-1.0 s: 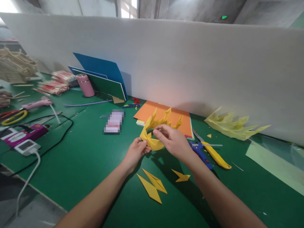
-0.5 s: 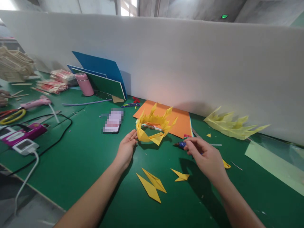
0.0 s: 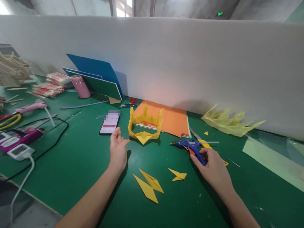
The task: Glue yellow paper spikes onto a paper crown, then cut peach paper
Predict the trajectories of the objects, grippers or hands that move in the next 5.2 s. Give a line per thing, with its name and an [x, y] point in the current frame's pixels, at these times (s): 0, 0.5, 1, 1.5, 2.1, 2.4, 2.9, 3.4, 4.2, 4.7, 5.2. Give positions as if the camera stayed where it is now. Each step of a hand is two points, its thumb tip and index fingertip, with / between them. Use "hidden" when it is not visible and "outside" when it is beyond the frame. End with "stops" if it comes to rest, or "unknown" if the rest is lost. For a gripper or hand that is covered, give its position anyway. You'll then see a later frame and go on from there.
blue hot glue gun: [192, 148] [194, 144] [198, 143] [196, 143] [193, 152] [188, 155] [186, 155] [187, 155] [189, 154] [190, 154] [194, 145]
large yellow paper spike: [152, 182] [152, 182] [157, 180] [159, 174] [150, 150] [154, 149] [153, 149] [153, 148] [149, 145] stops
left hand: [127, 140]/[118, 129] [158, 168]/[159, 170] [155, 186]/[155, 179] [158, 182]/[155, 173] [152, 144]/[147, 148] [155, 148]/[150, 148] [154, 149]/[149, 148] [153, 149]/[149, 148] [151, 147]/[146, 145] [151, 145]/[145, 144] [150, 143]/[144, 144]
right hand: [192, 154]/[200, 155] [196, 153]/[199, 148] [193, 154]/[196, 153] [191, 154]/[196, 155] [187, 163]/[189, 163] [186, 161]/[186, 167] [185, 162]/[185, 167] [186, 162]/[188, 168] [187, 161]/[190, 167] [186, 161]/[188, 163] [193, 150]/[196, 152]

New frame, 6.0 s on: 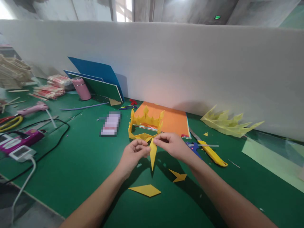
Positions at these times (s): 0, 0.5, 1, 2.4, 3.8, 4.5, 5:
yellow paper crown: [145, 126] [145, 126] [151, 129] [148, 135] stops
large yellow paper spike: [153, 152] [142, 147] [158, 143] [153, 130] stops
left hand: [152, 147]/[147, 146] [124, 137]/[121, 136] [141, 141]/[140, 139] [148, 145]/[149, 140] [146, 144]/[147, 138] stops
right hand: [153, 141]/[153, 146] [142, 134]/[144, 139] [156, 129]/[158, 134] [156, 123]/[158, 128] [154, 126]/[157, 130] [147, 138]/[149, 129] [149, 138]/[149, 129]

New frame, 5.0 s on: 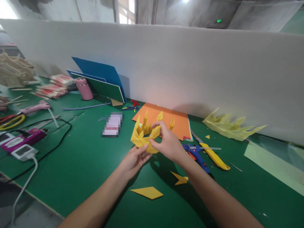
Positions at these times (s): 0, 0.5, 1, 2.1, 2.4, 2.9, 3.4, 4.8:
yellow paper crown: [150, 135] [152, 134] [151, 134] [151, 134] [151, 133] [151, 133] [151, 134] [161, 136]
left hand: [148, 145]/[149, 140] [147, 145]/[147, 140] [147, 144]/[146, 141] [148, 145]/[147, 140] [148, 145]/[146, 140] [147, 145]/[146, 142] [148, 145]/[146, 139] [135, 138]/[131, 137]
right hand: [152, 139]/[152, 130] [152, 140]/[153, 129] [151, 141]/[153, 132] [152, 141]/[152, 128] [151, 142]/[151, 127] [151, 143]/[150, 127] [152, 141]/[150, 123] [144, 154]/[146, 140]

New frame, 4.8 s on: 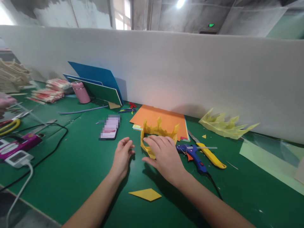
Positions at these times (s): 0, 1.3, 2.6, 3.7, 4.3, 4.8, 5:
blue hot glue gun: [191, 153] [189, 154] [186, 160] [185, 159] [186, 159] [184, 160] [188, 159]
small yellow paper spike: hidden [181, 179] [155, 155] stops
left hand: [133, 140]/[129, 139] [176, 189]/[184, 186] [154, 149]/[150, 152] [152, 148]/[149, 151] [151, 146]/[147, 149] stops
right hand: [142, 156]/[144, 142] [193, 161]/[195, 154] [183, 166]/[185, 174] [185, 166]/[189, 179] [185, 166]/[186, 175] [185, 167]/[183, 171] [188, 164]/[188, 161]

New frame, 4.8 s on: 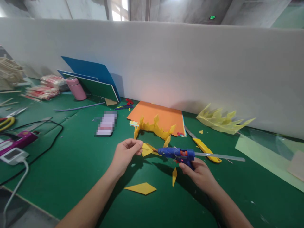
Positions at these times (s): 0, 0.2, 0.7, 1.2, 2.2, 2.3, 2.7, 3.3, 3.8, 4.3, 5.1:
blue hot glue gun: [179, 156] [183, 154] [183, 151] [185, 149] stops
small yellow paper spike: [147, 149] [147, 150] [146, 150] [150, 153] [148, 151] [150, 150] [149, 145] [146, 133] [145, 136] stops
left hand: [145, 142]/[142, 145] [145, 141]/[142, 144] [143, 140]/[143, 142] [151, 148]/[144, 147] [138, 143]/[136, 145] [140, 147]/[139, 147] [141, 143]/[138, 145] [144, 144]/[142, 143] stops
right hand: [179, 162]/[178, 166] [182, 159]/[183, 157] [187, 154]/[190, 153] [164, 151]/[158, 150] [150, 142]/[148, 148] [151, 141]/[149, 147] [150, 135]/[150, 139] [149, 128]/[151, 133] [149, 132]/[150, 136] [148, 133]/[149, 137] [148, 134]/[149, 137]

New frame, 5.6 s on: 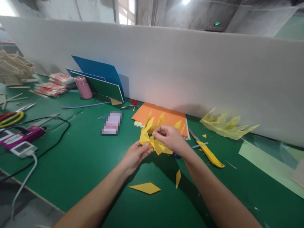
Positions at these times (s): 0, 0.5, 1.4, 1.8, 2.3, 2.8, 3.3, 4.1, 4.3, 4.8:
yellow paper crown: [160, 135] [161, 136] [160, 135] [160, 135] [162, 136] [160, 135] [161, 134] [155, 130] stops
left hand: [152, 143]/[149, 143] [150, 144]/[149, 145] [151, 142]/[148, 144] [151, 142]/[149, 145] [152, 142]/[150, 145] [151, 142]/[148, 145] [147, 139]/[142, 137] [139, 142]/[141, 135] [140, 144]/[141, 142] [153, 201]/[158, 181]
right hand: [154, 135]/[155, 137] [154, 134]/[155, 137] [151, 134]/[153, 133] [150, 132]/[152, 133] [149, 132]/[149, 134] [149, 130]/[148, 133] [169, 145]/[170, 154] [193, 161]/[189, 157] [195, 161]/[190, 155] [189, 159]/[187, 153]

